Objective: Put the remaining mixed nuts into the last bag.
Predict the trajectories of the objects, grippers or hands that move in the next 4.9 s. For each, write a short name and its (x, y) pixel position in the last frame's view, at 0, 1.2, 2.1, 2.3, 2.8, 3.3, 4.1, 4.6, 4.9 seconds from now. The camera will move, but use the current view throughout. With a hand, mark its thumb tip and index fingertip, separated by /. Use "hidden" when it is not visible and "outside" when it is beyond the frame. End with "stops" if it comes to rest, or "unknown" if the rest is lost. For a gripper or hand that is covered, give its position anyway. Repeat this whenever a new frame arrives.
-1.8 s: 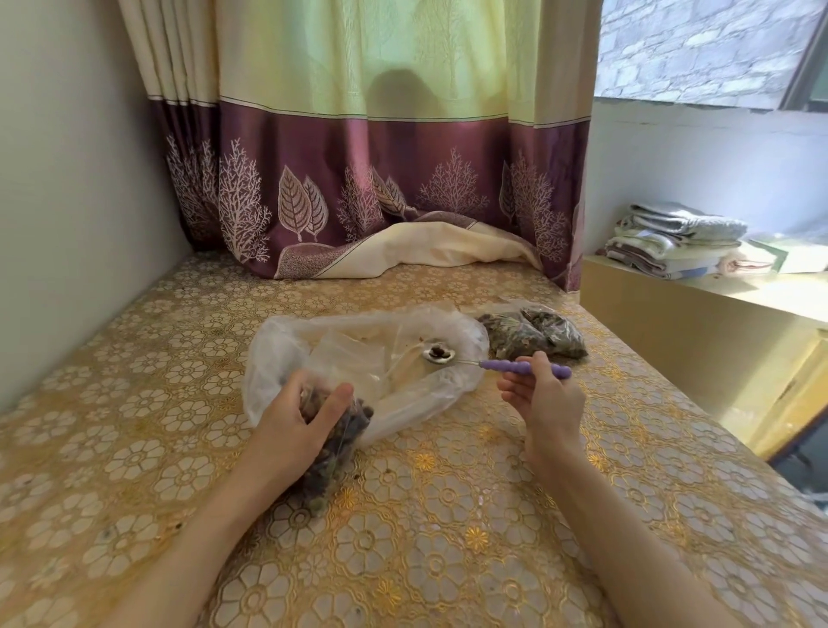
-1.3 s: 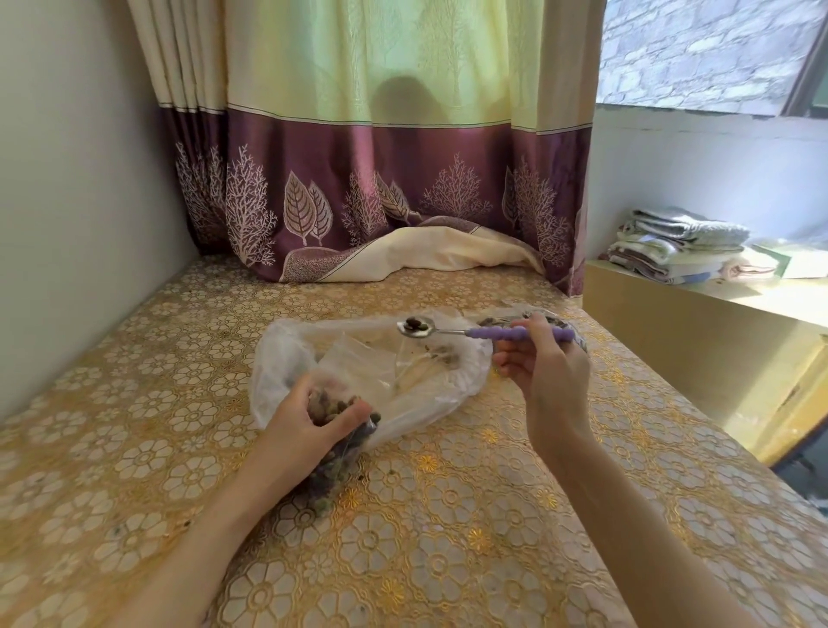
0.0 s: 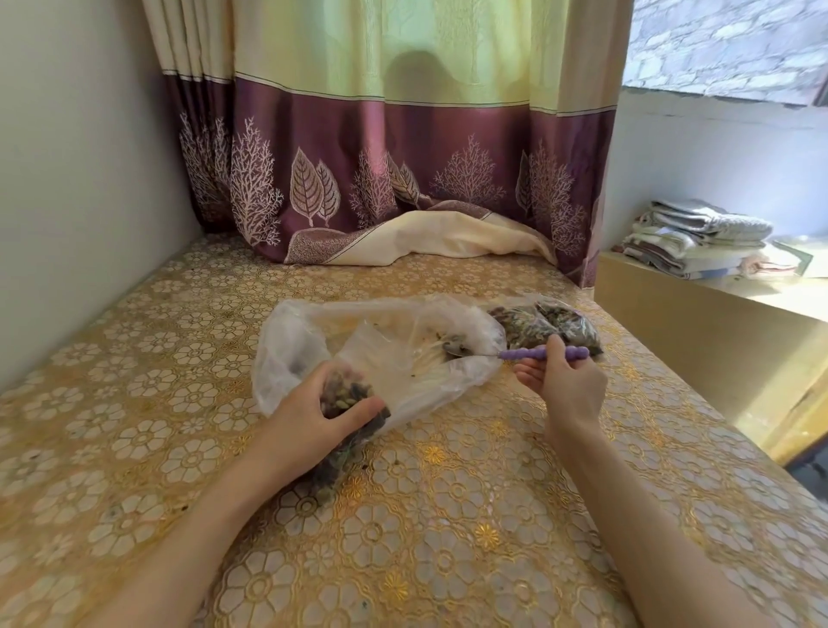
spoon with purple handle: (515, 354) (502, 347) (433, 313) (463, 297) (437, 338) (352, 364) (446, 342) (474, 342) (479, 345)
small zip bag of mixed nuts: (347, 412) (349, 413) (332, 403) (329, 403) (286, 356) (212, 331) (305, 398) (308, 406) (306, 405)
large translucent white plastic bag: (380, 359) (380, 359) (380, 359) (380, 359) (380, 359) (343, 376) (372, 399) stops
left hand: (385, 402)/(368, 378) (385, 408)/(371, 382) (359, 372)/(343, 350) (359, 371)/(348, 354) (302, 320)/(305, 310) (217, 283)/(223, 284) (326, 351)/(322, 353) (319, 360)/(319, 365) (320, 360)/(323, 364)
right hand: (549, 338)/(524, 354) (531, 329)/(503, 349) (484, 301)/(458, 301) (512, 277)/(482, 298) (462, 317)/(434, 339) (382, 323)/(367, 351) (475, 321)/(451, 342) (500, 321)/(474, 340) (509, 335)/(481, 344)

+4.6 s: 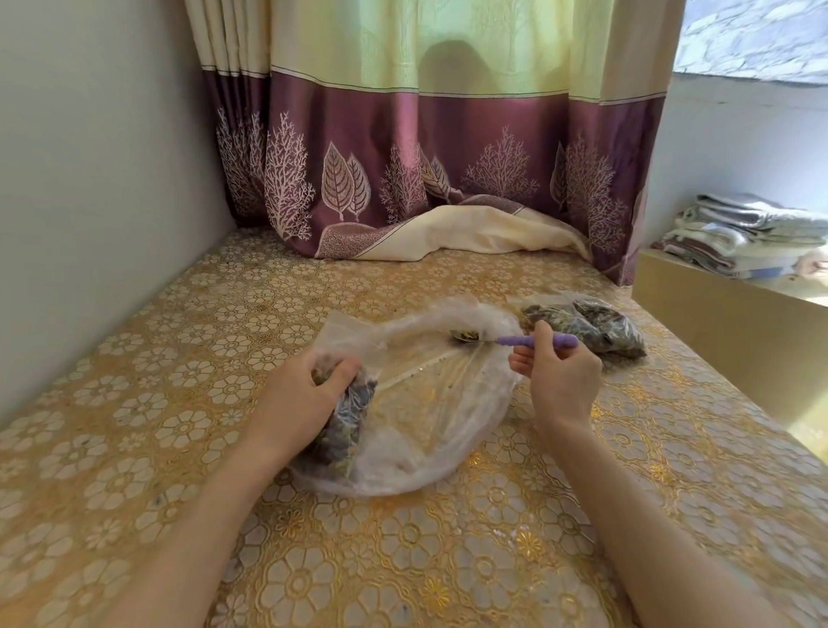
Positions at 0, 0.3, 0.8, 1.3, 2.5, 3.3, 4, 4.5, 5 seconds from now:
spoon with purple handle: (512, 341) (517, 344) (512, 337) (434, 305) (519, 343) (521, 347) (438, 305) (546, 347) (538, 342)
left hand: (354, 356)/(354, 360) (355, 356)/(358, 359) (358, 358)/(358, 360) (374, 359)/(363, 340) (373, 351)/(365, 355) (373, 353)/(367, 349) (381, 369)/(365, 347) (385, 368)/(364, 341) (387, 373)/(368, 351)
right hand: (540, 319)/(512, 339) (549, 335)/(520, 344) (548, 330)/(523, 342) (481, 299)/(461, 298) (533, 321)/(514, 341) (552, 334)/(528, 348) (481, 302)/(463, 294) (579, 315)/(545, 346) (560, 321)/(535, 338)

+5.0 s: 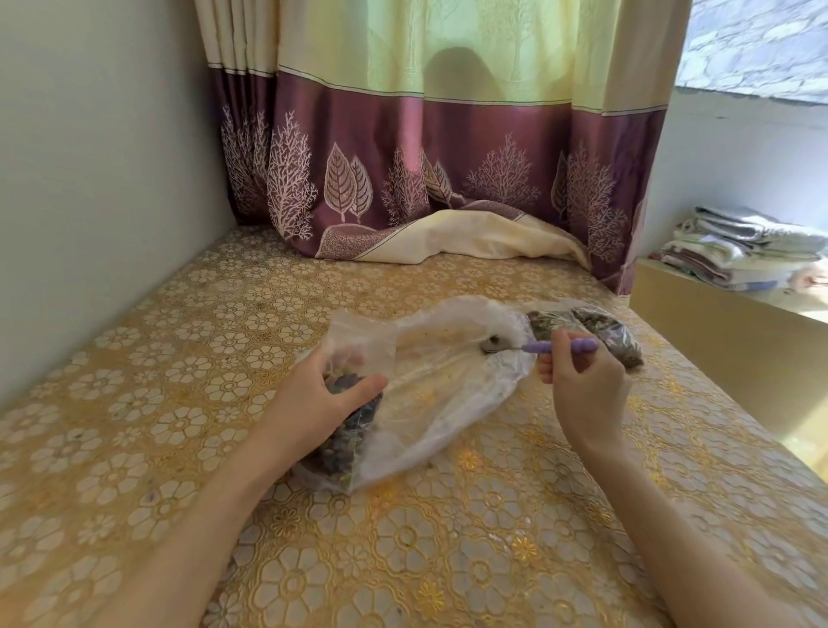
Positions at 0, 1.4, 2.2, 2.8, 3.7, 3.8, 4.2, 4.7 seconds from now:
spoon with purple handle: (537, 347) (555, 350) (530, 348) (476, 291) (446, 347) (443, 349) (419, 363) (449, 350)
small zip bag of mixed nuts: (347, 403) (347, 401) (347, 402) (348, 401) (231, 380) (225, 392) (240, 420) (242, 346)
large translucent white plastic bag: (420, 387) (429, 382) (410, 386) (410, 386) (410, 386) (410, 386) (402, 384) (395, 348)
left hand: (386, 374)/(368, 351) (383, 374)/(366, 353) (385, 374)/(367, 352) (388, 371)/(369, 343) (277, 322)/(281, 329) (284, 342)/(280, 360) (314, 379)/(304, 385) (282, 308)/(289, 296)
right hand: (559, 327)/(534, 343) (590, 341)/(564, 352) (570, 334)/(549, 351) (533, 274)/(509, 287) (482, 299)/(465, 332) (477, 300)/(462, 334) (454, 316)/(435, 353) (483, 314)/(456, 335)

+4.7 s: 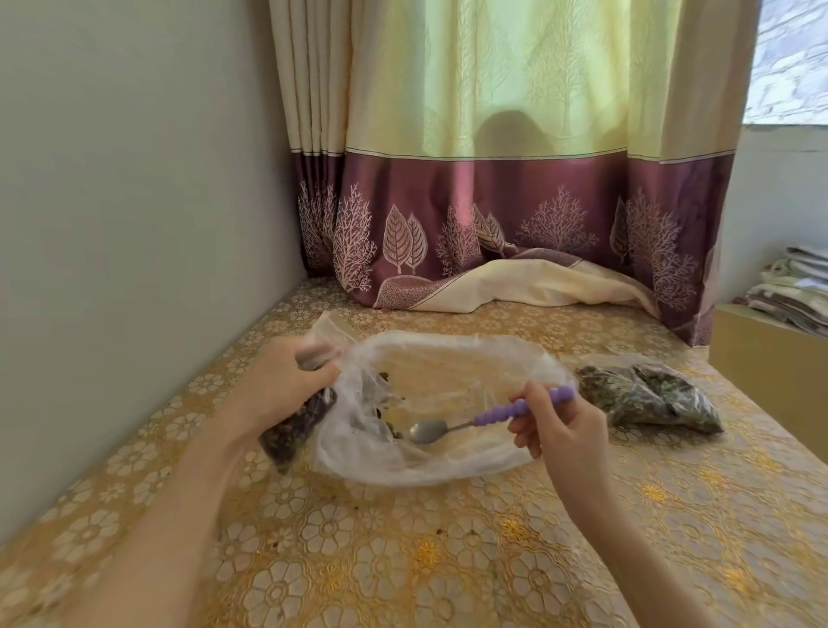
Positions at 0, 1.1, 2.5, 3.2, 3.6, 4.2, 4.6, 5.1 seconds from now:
spoon with purple handle: (492, 416) (472, 410) (499, 401) (445, 401) (420, 406) (450, 401) (472, 369) (412, 340)
small zip bag of mixed nuts: (303, 400) (334, 410) (316, 415) (314, 423) (324, 429) (320, 424) (325, 425) (334, 432)
left hand: (339, 366)/(345, 355) (367, 375)/(346, 377) (335, 359)/(342, 369) (333, 364)/(342, 366) (342, 370)/(353, 373) (343, 362)/(350, 369) (352, 368)/(355, 367) (362, 375)/(365, 383)
right hand: (527, 380)/(498, 403) (510, 398)/(492, 412) (532, 372)/(510, 391) (474, 369)/(459, 399) (445, 382)/(427, 406) (487, 388)/(471, 399) (506, 357)/(491, 369) (452, 333)/(432, 329)

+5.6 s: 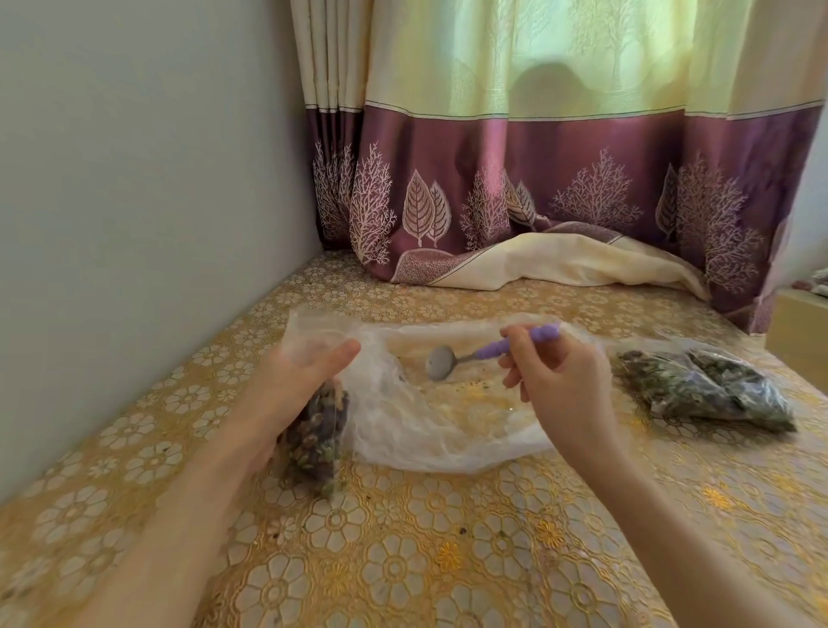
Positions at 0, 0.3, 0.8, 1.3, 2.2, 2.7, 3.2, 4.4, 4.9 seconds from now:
spoon with purple handle: (492, 350) (465, 370) (500, 352) (470, 379) (469, 380) (466, 382) (493, 365) (465, 308) (520, 352)
small zip bag of mixed nuts: (316, 410) (319, 433) (322, 422) (336, 412) (320, 392) (324, 395) (303, 384) (359, 419) (320, 397)
large translucent white plastic bag: (468, 396) (472, 401) (477, 415) (472, 415) (453, 396) (450, 407) (438, 388) (456, 384) (456, 384)
left hand: (361, 339)/(354, 334) (378, 360)/(366, 362) (369, 376)/(360, 365) (382, 364)/(390, 355) (341, 337)/(351, 321) (342, 344)/(360, 341) (326, 311)/(301, 301) (411, 367)/(378, 333) (354, 337)/(361, 351)
right hand: (514, 323)/(495, 348) (498, 324)/(481, 359) (536, 311)/(509, 354) (505, 347)/(486, 371) (502, 363)/(484, 374) (507, 371)/(491, 380) (534, 349)/(517, 359) (522, 289)/(495, 291) (552, 305)/(531, 342)

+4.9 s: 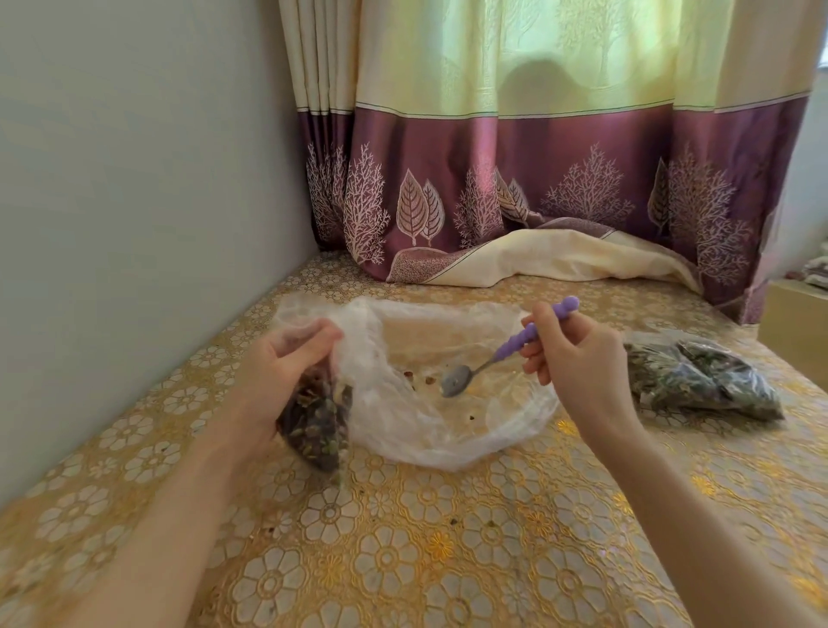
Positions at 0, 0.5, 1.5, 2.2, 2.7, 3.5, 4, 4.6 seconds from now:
spoon with purple handle: (508, 347) (480, 367) (467, 357) (407, 312) (468, 301) (507, 412) (586, 403) (579, 396)
small zip bag of mixed nuts: (313, 395) (301, 408) (304, 401) (314, 407) (313, 408) (304, 418) (296, 420) (304, 422)
large translucent white plastic bag: (444, 382) (444, 382) (444, 382) (444, 382) (444, 382) (427, 391) (472, 447) (481, 446)
left hand: (345, 336)/(352, 349) (334, 336)/(333, 334) (332, 332)/(336, 350) (349, 350)/(342, 332) (348, 348)/(341, 329) (345, 360)/(343, 331) (345, 352)/(341, 314) (361, 357)/(357, 321)
right hand: (538, 301)/(519, 338) (512, 329)/(484, 353) (493, 350)/(481, 361) (455, 299)/(430, 295) (527, 280)/(500, 293) (471, 435)/(482, 425) (507, 314)/(512, 361) (599, 323)/(574, 382)

